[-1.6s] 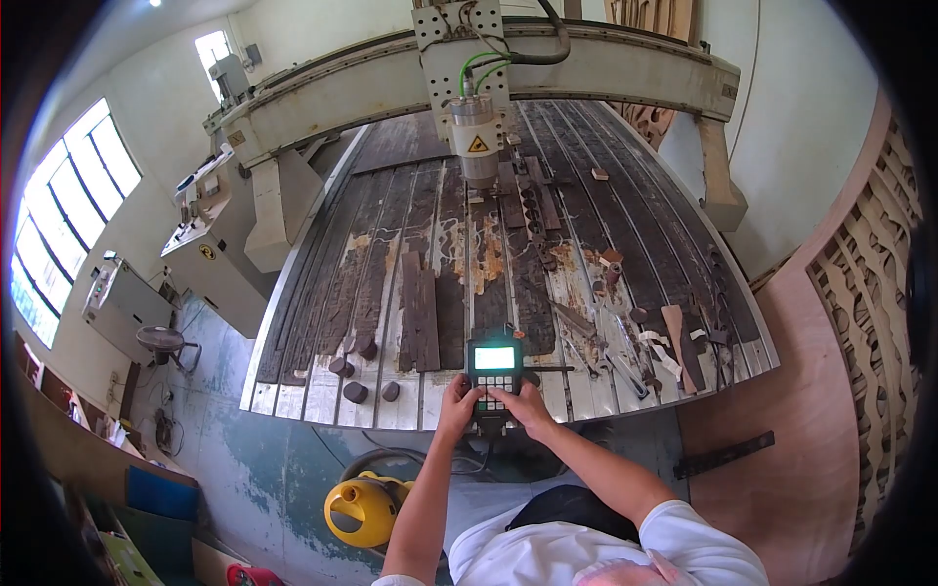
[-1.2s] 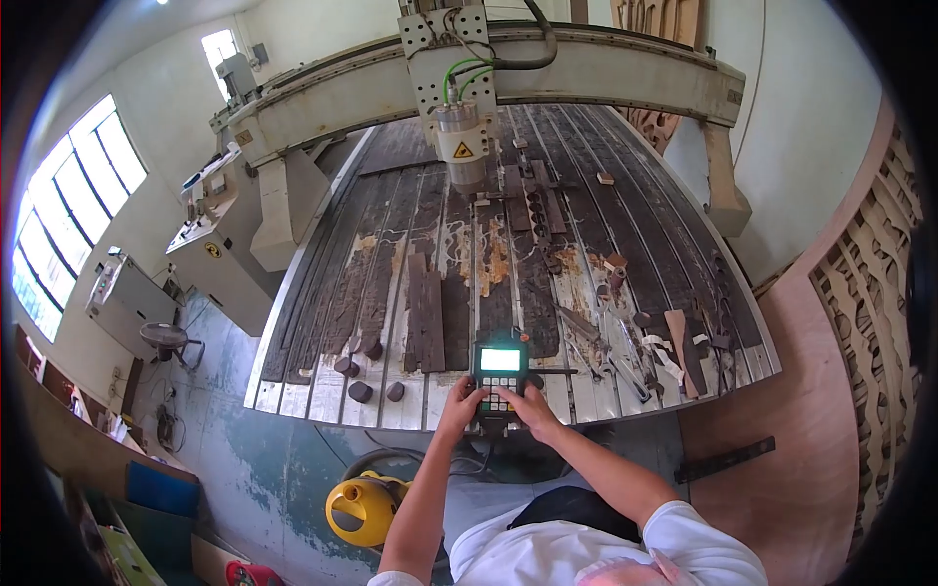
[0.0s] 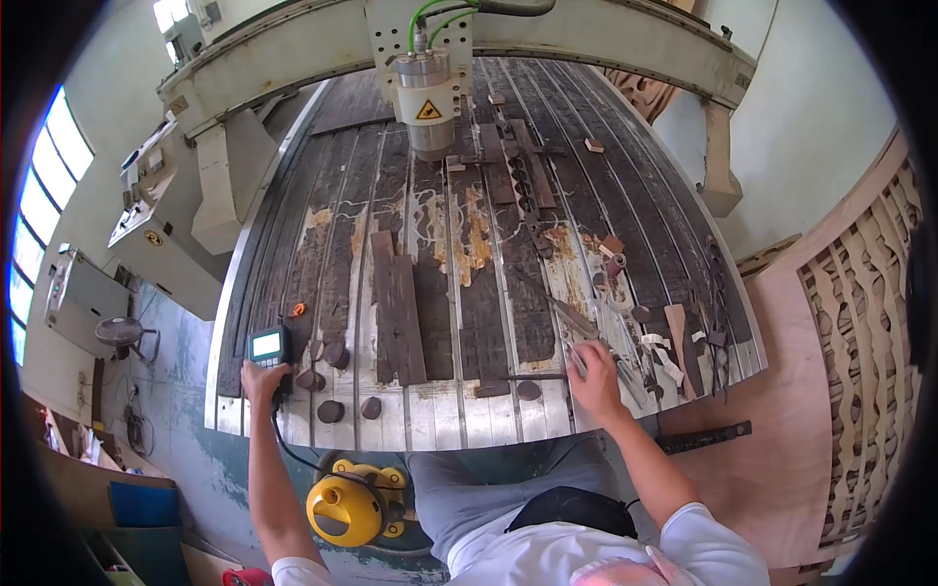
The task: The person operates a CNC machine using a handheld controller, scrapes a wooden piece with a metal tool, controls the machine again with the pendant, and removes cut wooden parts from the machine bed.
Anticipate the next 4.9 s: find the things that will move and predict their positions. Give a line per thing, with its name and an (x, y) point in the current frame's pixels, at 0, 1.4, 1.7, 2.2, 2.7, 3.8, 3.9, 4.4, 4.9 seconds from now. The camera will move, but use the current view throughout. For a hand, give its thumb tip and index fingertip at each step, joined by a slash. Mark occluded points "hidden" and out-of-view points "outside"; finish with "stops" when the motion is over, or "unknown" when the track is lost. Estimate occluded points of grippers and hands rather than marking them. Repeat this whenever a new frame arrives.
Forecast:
metal scraping chisel: (573, 318) (533, 169) (515, 157) (534, 173) hidden (546, 187) stops
small dark wooden disc: hidden hidden hidden hidden hidden (581, 382) (573, 390) (561, 410) (556, 411)
left hand: (284, 369)/(256, 368) (508, 291)/(488, 272) (509, 289)/(487, 273) (510, 291)/(487, 272) (515, 291)/(488, 275) (581, 378)/(580, 369) (570, 387)/(569, 380) (492, 397)/(489, 389) (430, 361)/(406, 346)
right hand: (572, 365)/(577, 349) (530, 177)/(536, 183) (522, 166)/(525, 177) (532, 170)/(537, 167) (504, 151)/(497, 140) (584, 398)/(592, 364) (579, 405)/(585, 374) (568, 408)/(568, 396) (566, 401)/(572, 391)

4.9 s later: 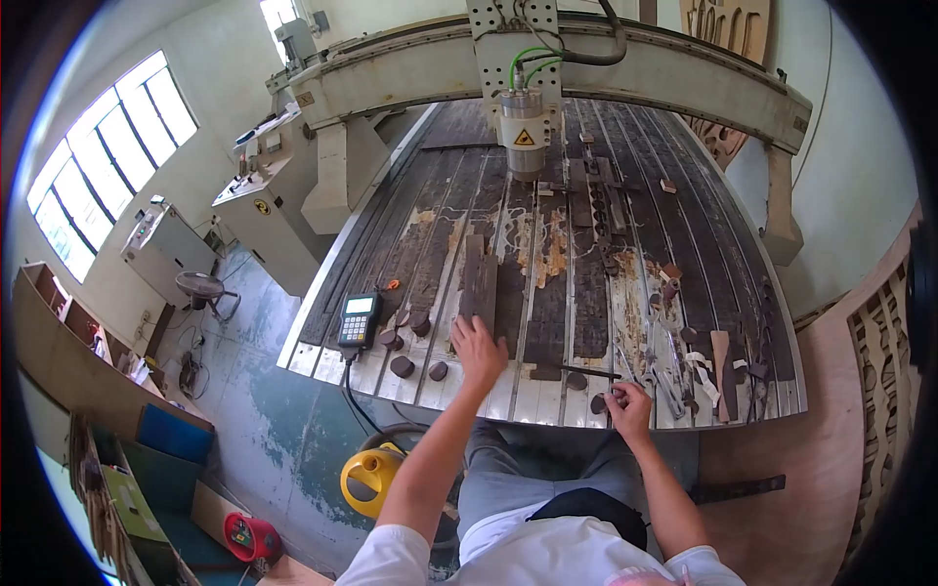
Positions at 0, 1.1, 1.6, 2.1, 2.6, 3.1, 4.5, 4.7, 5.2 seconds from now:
wide dark wooden plank: (484, 300) (562, 297) (541, 307) (539, 315) stops
narrow dark wooden plank: (471, 278) (558, 271) (542, 275) stops
left hand: (498, 337)/(481, 319) (544, 333)/(529, 313) (536, 336)/(519, 324) (540, 382)/(529, 367) (538, 389)/(528, 372) (539, 347)/(528, 330) (525, 250)/(505, 236) unknown
right hand: (608, 395)/(615, 388) (606, 395)/(615, 388) (605, 395)/(615, 389) (603, 394)/(614, 391) (606, 391)/(613, 393) (609, 393)/(616, 394) (596, 182)/(597, 183) stops

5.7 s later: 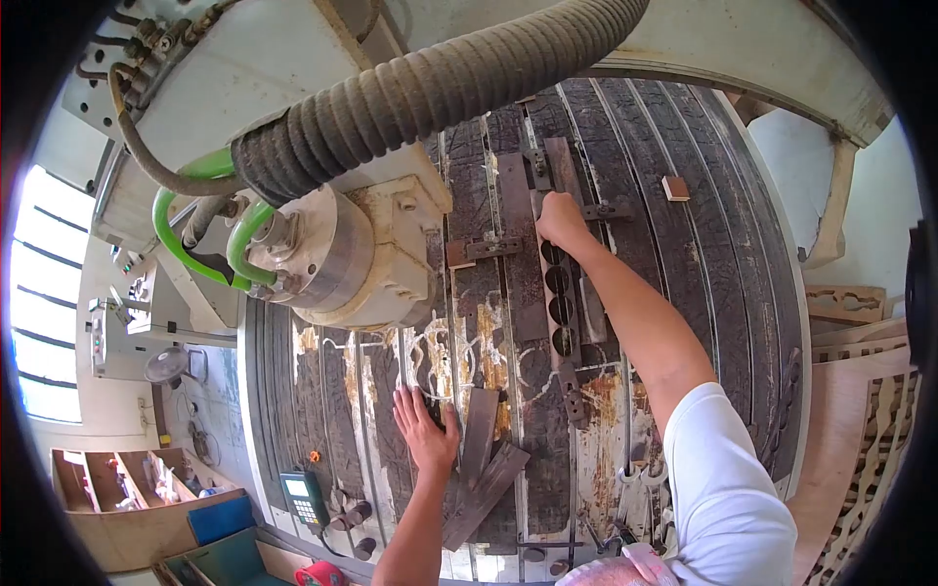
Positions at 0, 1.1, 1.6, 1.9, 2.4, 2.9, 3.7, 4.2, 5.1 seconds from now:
left hand: (446, 408)/(413, 389) (456, 468)/(436, 449) unknown
right hand: (544, 225)/(550, 221) outside unknown

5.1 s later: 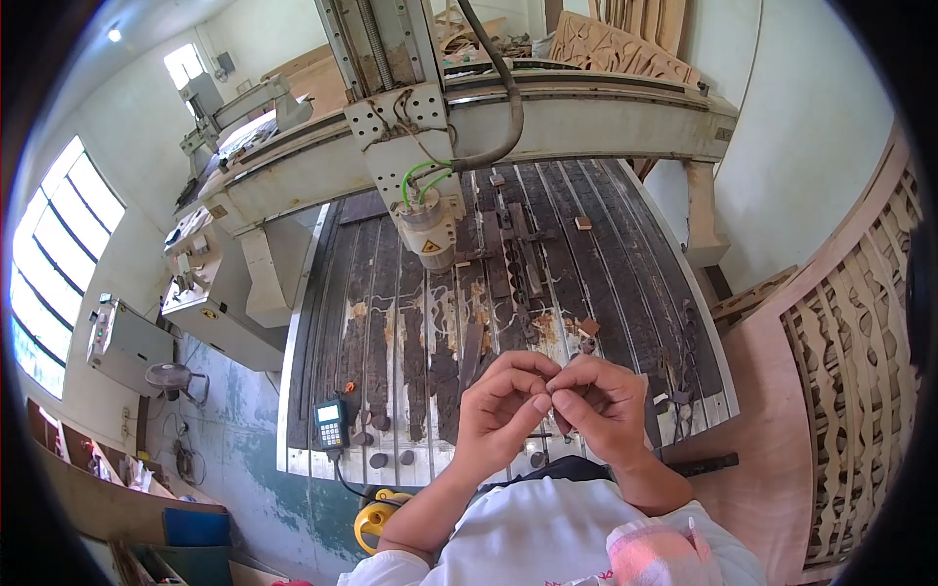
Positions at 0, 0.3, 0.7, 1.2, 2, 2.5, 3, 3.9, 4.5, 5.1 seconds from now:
wide dark wooden plank: (474, 396) (474, 396) (474, 396) (474, 396) (474, 396) (474, 396) (474, 396) (474, 396) (484, 380) (472, 373)
metal scraping chisel: (533, 272) (533, 272) (533, 272) (533, 272) (533, 272) (533, 272) (533, 272) (533, 272) (533, 272) (546, 308)
left hand: (547, 399)/(548, 397) (547, 397)/(550, 396) (547, 395)/(550, 392) (546, 391)/(552, 387) (529, 441)/(529, 436) (523, 439)/(522, 433) (424, 404)/(425, 404) (439, 392)/(425, 380) (482, 405)/(461, 379) (476, 395)/(460, 376)
right hand: (558, 397)/(553, 389) (557, 395)/(552, 387) (557, 394)/(553, 383) (557, 391)/(555, 379) (543, 435)/(544, 430) (534, 433)/(535, 430) (541, 428)/(544, 426) (529, 396)/(535, 394) (532, 282)/(544, 273) (540, 323)/(551, 325)

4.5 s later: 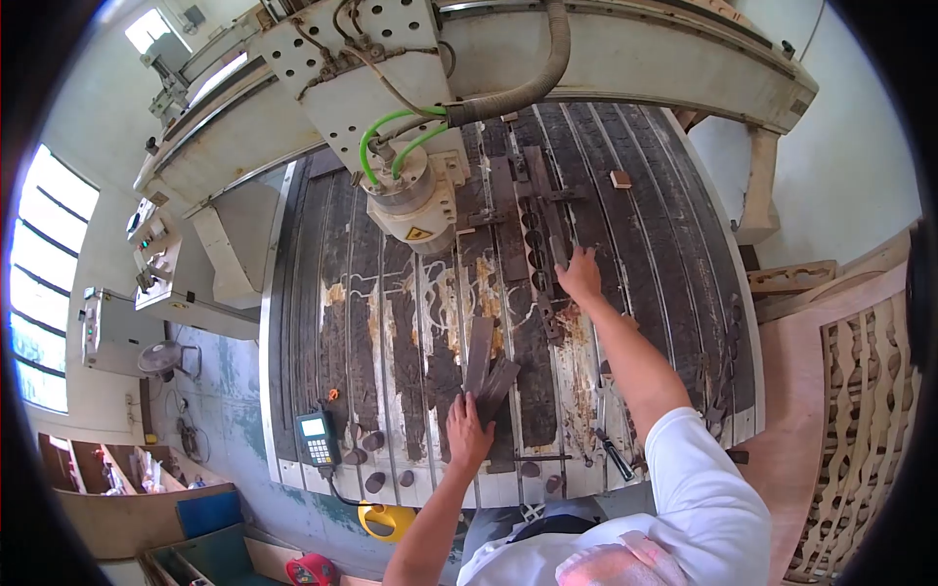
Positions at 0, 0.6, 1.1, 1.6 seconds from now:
wide dark wooden plank: (494, 393) (481, 382) (517, 420) (667, 402)
narrow dark wooden plank: (478, 356) (484, 350) (524, 356) (672, 369)
metal scraping chisel: (558, 249) (577, 306) (588, 367) (588, 367)
left hand: (492, 425)/(467, 395) (485, 413)/(465, 391) (529, 412)/(517, 394) (558, 426)/(541, 397)
right hand: (559, 267)/(576, 254) (568, 327)/(582, 326) (544, 443)/(561, 408) (653, 426)/(679, 406)

